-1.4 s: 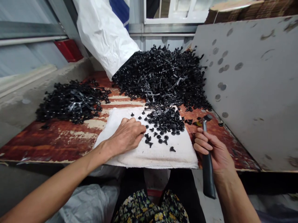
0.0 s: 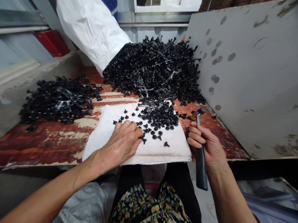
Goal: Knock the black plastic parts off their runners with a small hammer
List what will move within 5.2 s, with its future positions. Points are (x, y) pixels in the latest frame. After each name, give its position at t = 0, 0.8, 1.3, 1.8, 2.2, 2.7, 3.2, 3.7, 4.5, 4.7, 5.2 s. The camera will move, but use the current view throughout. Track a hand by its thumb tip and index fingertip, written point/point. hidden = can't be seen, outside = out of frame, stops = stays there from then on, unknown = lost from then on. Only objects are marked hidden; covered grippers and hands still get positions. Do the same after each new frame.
small hammer with yellow and black head: (200, 145) (199, 144) (200, 145) (199, 144) (199, 144) (202, 145) (201, 152) (192, 180) (148, 186) (156, 189) (189, 177)
branched black plastic runner: hidden hidden hidden hidden hidden (157, 100) (183, 149) (170, 188) (136, 175) (140, 183) (114, 166)
left hand: (139, 137)/(139, 141) (112, 132)/(114, 132) (117, 124)/(116, 129) (124, 128)/(123, 133) (121, 123)/(121, 127) (155, 105)/(156, 103) (175, 145)/(180, 148) (169, 177)/(168, 175) (140, 180)/(143, 174) (144, 188)/(145, 186) (118, 161)/(120, 162)
right hand: (196, 126)/(196, 125) (195, 127)/(194, 125) (196, 126)/(195, 125) (195, 126)/(194, 125) (196, 127)/(194, 125) (199, 125)/(196, 125) (202, 142)/(189, 140) (184, 173)/(180, 176) (144, 188)/(140, 189) (151, 191)/(147, 190) (180, 165)/(178, 152)

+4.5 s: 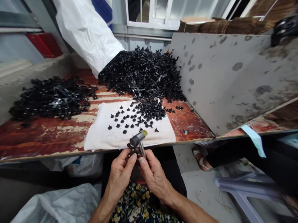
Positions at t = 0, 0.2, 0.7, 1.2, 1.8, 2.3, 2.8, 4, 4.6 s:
small hammer with yellow and black head: (143, 156) (150, 157) (171, 144) (144, 139) (145, 136) (155, 142) (154, 143) (145, 132) (136, 128)
branched black plastic runner: (134, 151) (137, 155) (116, 146) (129, 150) (116, 143) stops
left hand: (137, 153)/(139, 152) (141, 157)/(141, 159) (119, 140)/(120, 144) (132, 145)/(129, 156) (123, 132)/(119, 144) (125, 128)/(120, 137) (125, 128)/(120, 137) (126, 130)/(120, 138) (124, 132)/(120, 138)
right hand: (141, 156)/(138, 160) (146, 157)/(143, 161) (166, 136)/(165, 131) (138, 141)/(140, 144) (138, 133)/(137, 135) (148, 139)/(148, 141) (148, 140)/(148, 143) (149, 138)/(139, 123) (147, 134)/(130, 124)

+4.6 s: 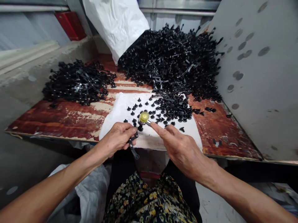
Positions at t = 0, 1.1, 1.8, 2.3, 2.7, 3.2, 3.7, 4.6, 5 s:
small hammer with yellow and black head: (156, 129) (156, 130) (160, 133) (160, 136) (147, 129) (138, 131) (152, 137) (157, 144) (153, 131)
branched black plastic runner: (132, 142) (133, 142) (112, 132) (114, 128) (135, 141) (121, 141) (113, 123) (116, 122) (115, 123)
left hand: (140, 130)/(135, 137) (137, 129)/(135, 138) (126, 128)/(114, 135) (123, 123)/(114, 131) (132, 143)/(127, 153) (124, 139)/(126, 142) (120, 120)/(113, 122) (120, 121)/(117, 124) (121, 121)/(117, 125)
right hand: (169, 139)/(150, 123) (169, 139)/(152, 124) (163, 138)/(152, 122) (163, 143)/(153, 127) (144, 137)/(145, 139) (131, 134)/(136, 137) (146, 138)/(147, 141) (150, 145)/(151, 148) (156, 138)/(147, 122)

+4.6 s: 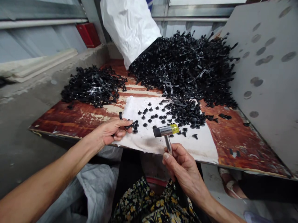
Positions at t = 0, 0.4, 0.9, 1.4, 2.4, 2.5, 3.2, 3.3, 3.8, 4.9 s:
small hammer with yellow and black head: (170, 151) (166, 137) (151, 129) (153, 122) (153, 122) (152, 124) (156, 118) (148, 126) (149, 124) (182, 141)
branched black plastic runner: (128, 126) (127, 127) (128, 127) (127, 127) (128, 126) (127, 126) (128, 124) (127, 124) (127, 124) (134, 133)
left hand: (132, 124)/(129, 127) (132, 124)/(129, 129) (132, 124)/(130, 128) (130, 126)/(128, 128) (130, 126)/(127, 125) (130, 126)/(126, 124) (129, 124)/(126, 125) (128, 124)/(126, 124) (129, 125)/(126, 126) (139, 127)/(139, 129)
right hand: (163, 151)/(163, 154) (169, 144)/(160, 128) (161, 139)/(145, 123) (160, 133)/(145, 112) (158, 131)/(146, 115) (158, 133)/(146, 117) (158, 132)/(145, 112) (157, 134)/(143, 116) (157, 133)/(144, 116) (183, 147)/(178, 131)

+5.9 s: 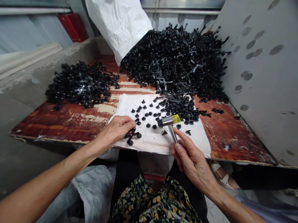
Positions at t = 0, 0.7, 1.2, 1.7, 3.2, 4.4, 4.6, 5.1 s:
small hammer with yellow and black head: (175, 138) (174, 139) (165, 128) (155, 121) (163, 135) (182, 133) (182, 133) (174, 126)
branched black plastic runner: (131, 133) (132, 134) (131, 133) (130, 133) (143, 141) (146, 135) stops
left hand: (137, 123)/(133, 130) (136, 123)/(131, 131) (133, 124)/(129, 131) (133, 124)/(127, 130) (140, 137)/(133, 149) (150, 128)/(141, 138) (149, 128)/(141, 138) (148, 129)/(139, 136)
right hand: (176, 143)/(171, 129) (176, 145)/(170, 128) (170, 138)/(158, 119) (163, 132)/(149, 114) (157, 139)/(157, 142) (178, 134)/(175, 138) (178, 134)/(176, 139) (178, 135)/(168, 116)

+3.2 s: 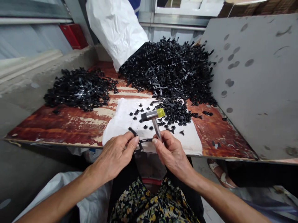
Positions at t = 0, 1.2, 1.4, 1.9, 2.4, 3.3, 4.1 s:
small hammer with yellow and black head: (159, 135) (176, 132) (176, 133) (168, 127) (162, 126) (161, 129) (197, 134)
branched black plastic runner: (141, 141) (144, 136) (144, 136) (143, 136) (142, 134) (140, 135) (72, 71)
left hand: (138, 137)/(132, 149) (147, 129)/(139, 139) (146, 129)/(139, 139) (145, 130)/(137, 137) (145, 129)/(138, 137) (144, 130)/(138, 137) (80, 63)/(77, 63)
right hand: (154, 138)/(154, 142) (172, 134)/(170, 138) (172, 134)/(170, 138) (172, 134)/(163, 118) (170, 137)/(157, 120) (167, 135)/(155, 122) (198, 132)/(195, 123)

